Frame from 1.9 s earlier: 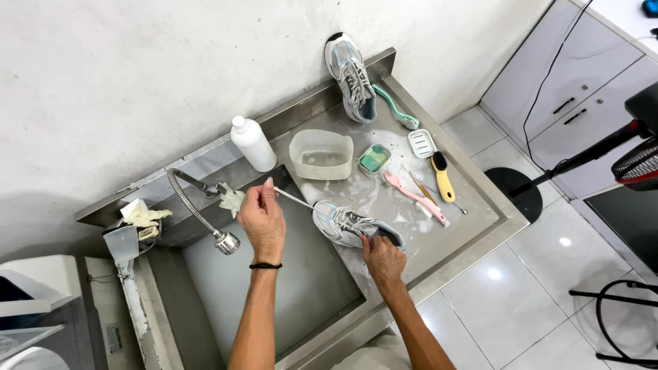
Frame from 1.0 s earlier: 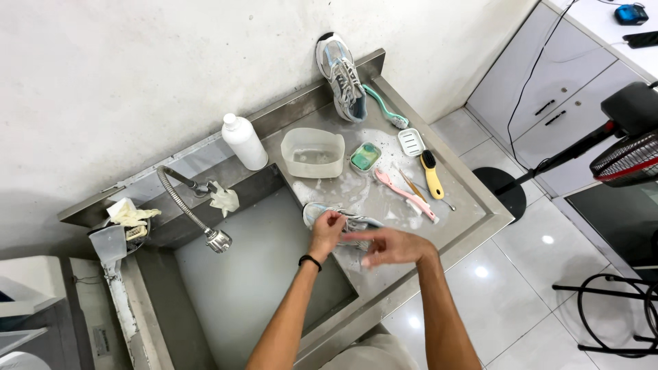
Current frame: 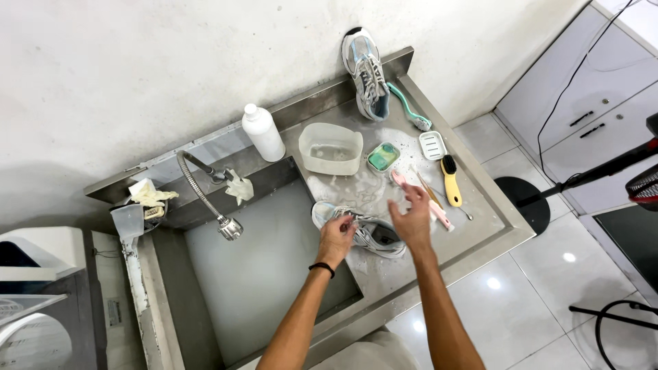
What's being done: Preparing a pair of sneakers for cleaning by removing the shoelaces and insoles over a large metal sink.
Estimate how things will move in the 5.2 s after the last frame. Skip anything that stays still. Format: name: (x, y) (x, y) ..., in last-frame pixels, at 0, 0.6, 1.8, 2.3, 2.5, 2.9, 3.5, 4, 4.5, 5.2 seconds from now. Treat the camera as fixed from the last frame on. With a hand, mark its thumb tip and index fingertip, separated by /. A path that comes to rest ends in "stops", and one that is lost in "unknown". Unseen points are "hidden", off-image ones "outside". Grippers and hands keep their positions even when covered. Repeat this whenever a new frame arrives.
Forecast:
gray and light blue sneaker: (360, 231) (356, 224) (352, 224) (348, 222) (346, 224) (347, 227) (342, 227) (347, 220) (331, 213) (337, 218)
white shoelace: (355, 221) (361, 219) (353, 216) (349, 217) (349, 215) (346, 236) (337, 222) (350, 213) (342, 211) (328, 225)
left hand: (355, 225)/(352, 220) (358, 223)/(357, 232) (359, 233)/(361, 237) (361, 229)/(354, 226) (363, 232)/(357, 228) (331, 277)/(329, 286) (304, 279)/(281, 260) (343, 242)/(333, 232) (323, 239)/(317, 227) (316, 258)/(312, 226)
right hand: (388, 203)/(402, 183) (372, 220)/(372, 214) (375, 217)/(374, 212) (371, 218)/(371, 213) (372, 220)/(371, 215) (371, 217)/(370, 212) (363, 222)/(350, 210) (361, 202)/(355, 202) (359, 219)/(358, 214) (356, 232)/(352, 226)

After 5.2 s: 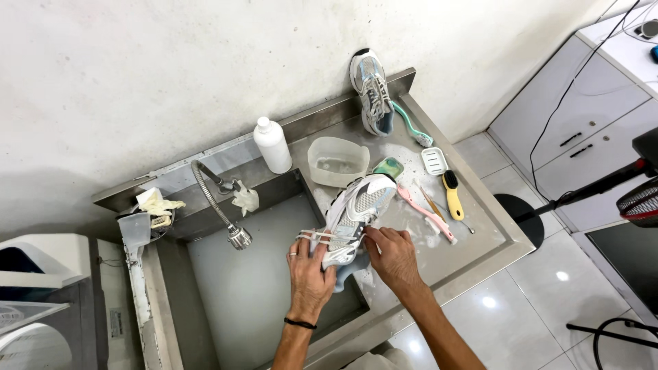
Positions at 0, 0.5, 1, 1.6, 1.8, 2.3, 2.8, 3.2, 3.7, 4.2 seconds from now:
gray and light blue sneaker: (353, 224) (352, 229) (354, 219) (343, 234) (342, 233) (338, 250) (328, 236) (345, 238) (353, 241) (350, 248)
white shoelace: (341, 232) (356, 232) (362, 221) (358, 234) (358, 240) (368, 265) (380, 242) (354, 228) (357, 231) (355, 243)
left hand: (329, 264)/(327, 233) (323, 237)/(323, 233) (317, 219)/(323, 225) (309, 233)/(318, 239) (313, 237)/(316, 242) (309, 243)/(310, 264) (309, 252)/(303, 239) (340, 272)/(325, 251) (340, 262)/(345, 243) (348, 263)/(343, 267)
right hand: (368, 239)/(364, 234) (364, 246)/(370, 254) (391, 235)/(389, 259) (406, 260)/(406, 279) (394, 267)/(395, 298) (415, 283)/(394, 298) (446, 257)/(457, 273) (365, 250)/(366, 263) (379, 246)/(381, 244) (380, 241)/(379, 238)

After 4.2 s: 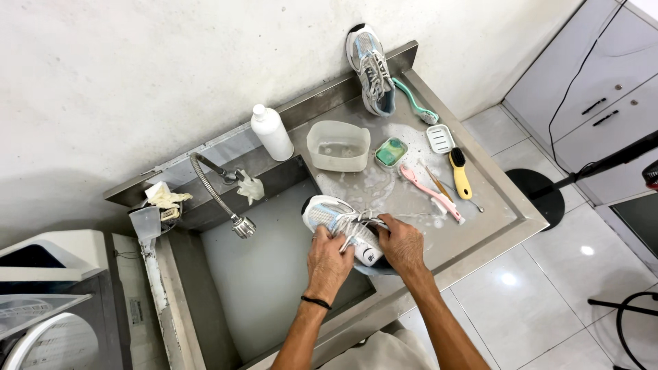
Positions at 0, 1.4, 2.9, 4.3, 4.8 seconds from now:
gray and light blue sneaker: (350, 232) (347, 213) (362, 193) (336, 241) (333, 250)
white shoelace: (355, 227) (354, 225) (340, 194) (333, 224) (339, 235)
left hand: (348, 248)/(342, 252) (366, 262)/(359, 284) (342, 269)/(325, 252) (323, 245)/(306, 235) (313, 261)/(310, 237)
right hand: (380, 224)/(379, 221) (386, 188)/(381, 187) (383, 187)/(388, 196) (357, 237)/(354, 227) (361, 250)/(357, 247)

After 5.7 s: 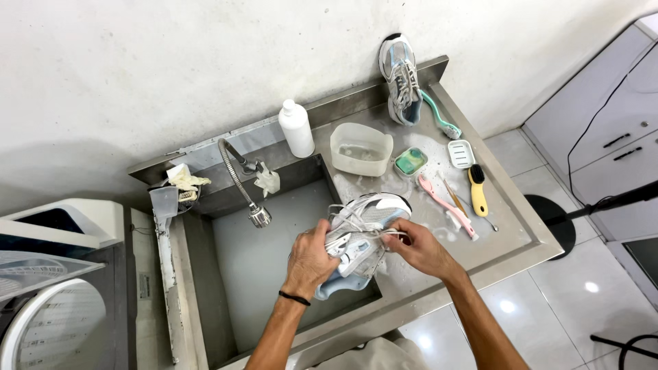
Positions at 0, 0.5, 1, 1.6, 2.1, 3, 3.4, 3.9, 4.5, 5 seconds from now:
gray and light blue sneaker: (360, 239) (351, 237) (334, 241) (324, 247) (318, 250) (290, 239) (312, 242) (327, 237) (298, 235) (289, 245)
white shoelace: (362, 225) (355, 222) (372, 233) (360, 244) (376, 247) (304, 232) (328, 241) (355, 231) (357, 235) (360, 228)
left hand: (334, 246)/(330, 234) (326, 237)/(323, 234) (318, 229)/(313, 241) (310, 230)/(305, 243) (305, 239)/(298, 258) (287, 257)/(266, 254) (289, 254)/(280, 249) (304, 244)/(294, 242) (275, 242)/(266, 239) (274, 254)/(263, 251)
right hand: (381, 237)/(389, 243) (381, 248)/(384, 263) (433, 254)/(427, 269) (398, 262)/(428, 276) (430, 241)/(428, 261) (306, 227)/(308, 227) (340, 239)/(344, 252) (378, 236)/(390, 243) (411, 247)/(422, 251) (422, 218)/(419, 229)

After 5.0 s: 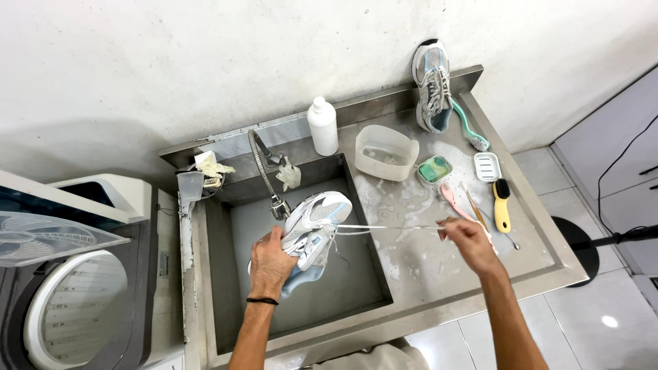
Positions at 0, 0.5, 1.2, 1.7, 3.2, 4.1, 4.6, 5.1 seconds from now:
gray and light blue sneaker: (308, 237) (309, 233) (333, 259) (316, 278) (310, 264) (303, 299) (302, 279) (304, 276)
white shoelace: (380, 228) (363, 235) (352, 247) (383, 211) (351, 251) (356, 236) (332, 219) (334, 236)
left hand: (293, 245)/(283, 241) (293, 248)/(282, 239) (311, 279)/(315, 247) (299, 288)/(305, 266) (294, 272)/(301, 252) (297, 299)/(304, 287) (294, 269)/(287, 273) (289, 264)/(286, 262)
right hand: (445, 225)/(441, 236) (411, 248)/(410, 246) (355, 235)/(354, 236) (456, 133)/(450, 134) (342, 237)/(352, 243) (354, 215)/(352, 215) (327, 221)/(332, 207) (311, 256)/(311, 253)

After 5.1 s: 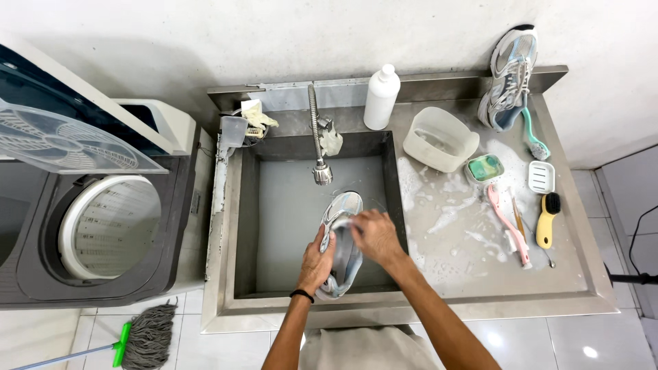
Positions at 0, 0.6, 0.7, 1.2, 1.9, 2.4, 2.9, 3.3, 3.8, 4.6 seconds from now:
gray and light blue sneaker: (340, 245) (329, 227) (327, 231) (318, 238) (270, 247) (267, 254) (274, 249) (274, 243) (276, 245) (290, 247)
white shoelace: (367, 212) (364, 233) (364, 233) (364, 233) (364, 233) (366, 229) (354, 188) (379, 130) (471, 133) (426, 231)
gray insole: hidden hidden hidden (332, 233) (359, 181) (347, 183) stops
left hand: (332, 231)/(323, 227) (346, 248)/(315, 229) (345, 255)/(315, 235) (317, 243)/(299, 228) (255, 250)/(245, 252) (255, 249)/(248, 255) (255, 244)/(249, 255) (255, 238)/(252, 249) (258, 241)/(254, 253) (272, 241)/(265, 252)
right hand: (351, 227)/(350, 224) (339, 251)/(343, 264) (337, 255)/(332, 257) (327, 251)/(337, 263) (365, 206)/(372, 208) (336, 237)/(341, 235) (360, 190)/(367, 203) (399, 127)/(412, 147) (566, 67)/(594, 80) (437, 220)/(430, 224)

